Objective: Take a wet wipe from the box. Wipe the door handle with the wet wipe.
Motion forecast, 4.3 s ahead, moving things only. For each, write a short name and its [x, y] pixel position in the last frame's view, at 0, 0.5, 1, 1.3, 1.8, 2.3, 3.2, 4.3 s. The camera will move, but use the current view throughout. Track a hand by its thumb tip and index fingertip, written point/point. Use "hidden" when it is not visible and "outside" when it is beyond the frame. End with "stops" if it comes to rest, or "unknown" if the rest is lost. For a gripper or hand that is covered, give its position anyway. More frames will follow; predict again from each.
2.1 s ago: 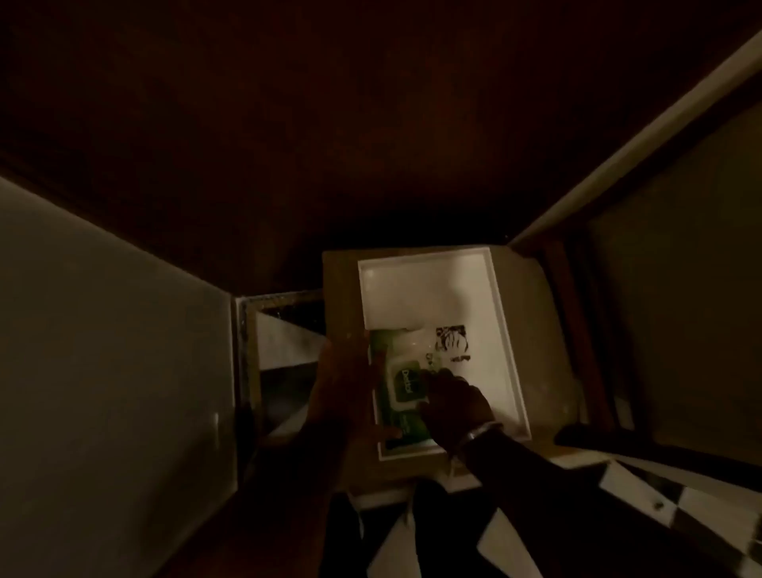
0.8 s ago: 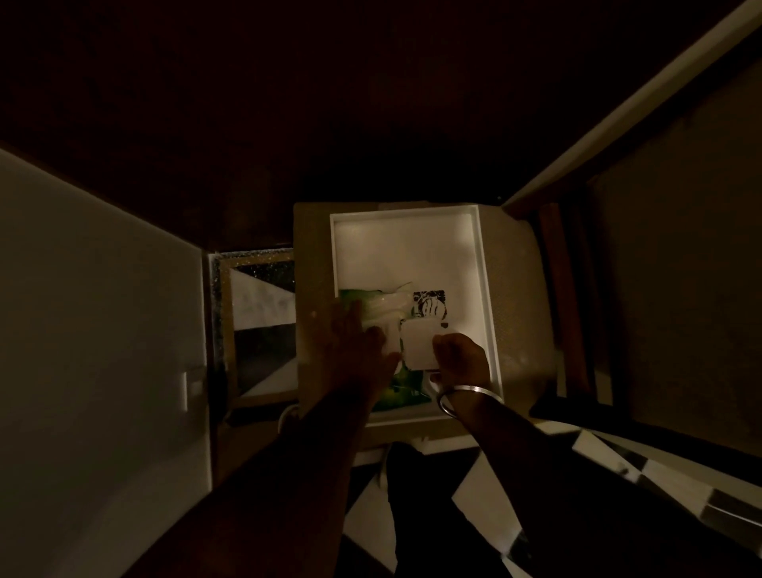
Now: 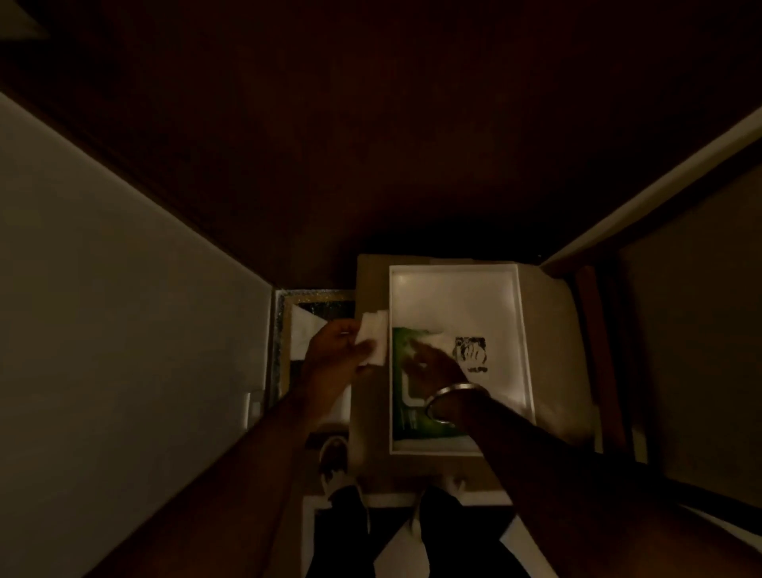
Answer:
white wet wipe: [373, 337] [160, 169] outside outside outside outside outside outside
green wet wipe pack with flip lid: [424, 383] [449, 482] hidden hidden hidden hidden hidden hidden
left hand: [372, 345]/[369, 326] [5, 115]/[54, 125] outside outside outside outside outside outside
right hand: [400, 352]/[405, 340] [208, 173]/[222, 157] outside unknown

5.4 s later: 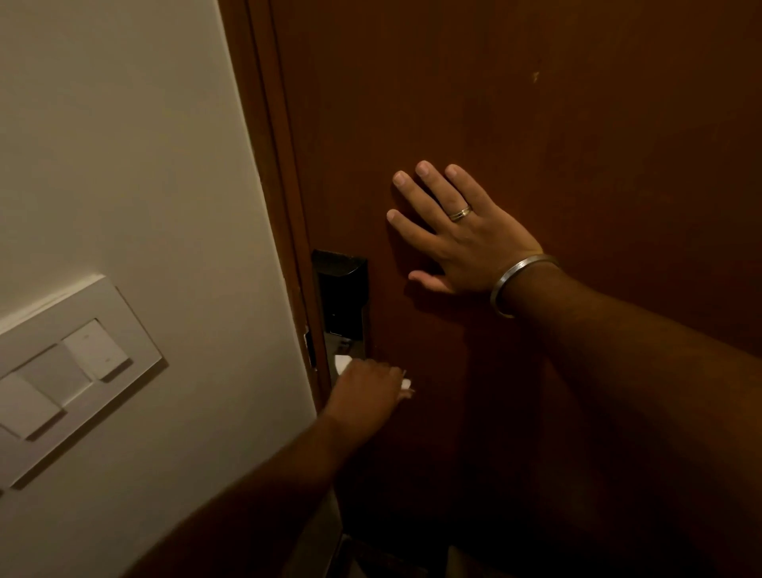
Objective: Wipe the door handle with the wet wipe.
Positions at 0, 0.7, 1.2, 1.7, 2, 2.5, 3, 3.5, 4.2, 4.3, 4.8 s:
white wet wipe: [371, 375] [347, 368] [341, 367] [347, 385] [344, 373] [353, 370] [349, 369] [344, 355] [347, 378] [363, 383] [373, 387]
left hand: [404, 394]/[386, 385] [376, 398]/[368, 354] [351, 372]/[344, 343] [338, 377]/[350, 354] [337, 361]/[337, 345] [344, 360]/[346, 355] [335, 358]/[338, 343] [358, 392]/[368, 367] [342, 379]/[361, 356] [355, 377]/[369, 361] [376, 392]/[370, 382]

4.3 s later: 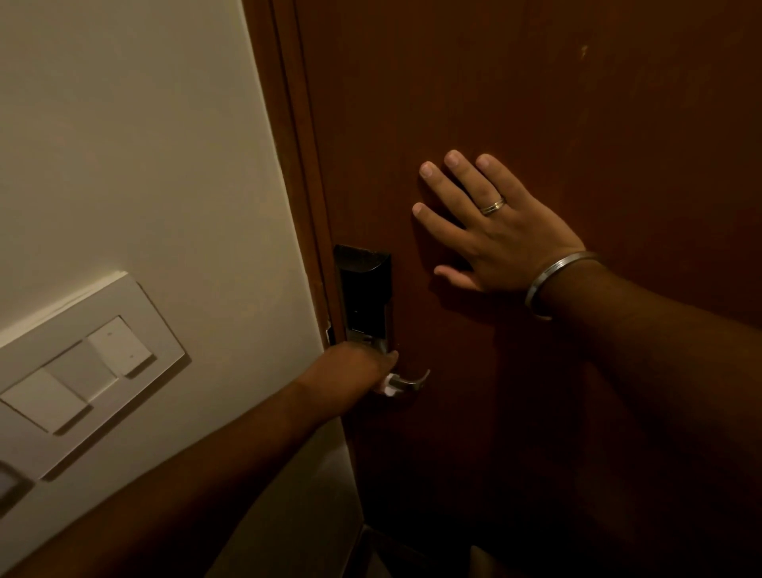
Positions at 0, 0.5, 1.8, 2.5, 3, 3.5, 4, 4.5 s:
white wet wipe: [386, 383] [395, 387] [399, 394] [417, 394] [390, 374] [385, 375] [412, 380] [429, 378]
left hand: [377, 376]/[391, 360] [398, 392]/[392, 382] [409, 392]/[394, 390] [419, 397]/[420, 399] [345, 387]/[370, 362] [350, 388]/[376, 363] [393, 404]/[416, 364] [414, 399]/[421, 377]

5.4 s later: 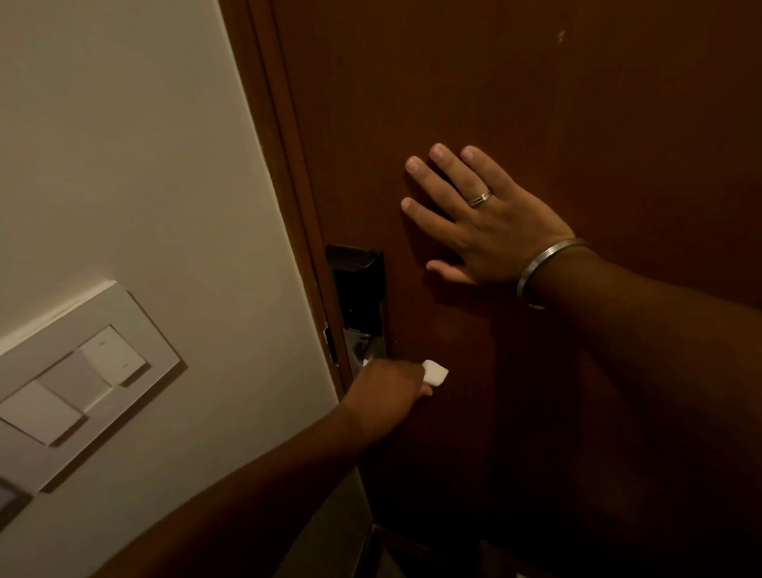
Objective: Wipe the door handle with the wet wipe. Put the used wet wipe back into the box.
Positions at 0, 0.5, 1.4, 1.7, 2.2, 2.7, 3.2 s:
white wet wipe: [429, 374] [401, 386] [404, 381] [389, 382] [395, 380] [451, 390] outside
left hand: [425, 395]/[418, 382] [368, 407]/[395, 369] [386, 376]/[395, 363] [384, 376]/[385, 372] [370, 386]/[383, 373] [445, 406]/[458, 390] [575, 570]/[553, 523]
right hand: [426, 256]/[406, 183] [427, 255]/[406, 182] [426, 256]/[405, 184] [426, 256]/[405, 184] [428, 259]/[408, 186] [438, 253]/[421, 195] outside

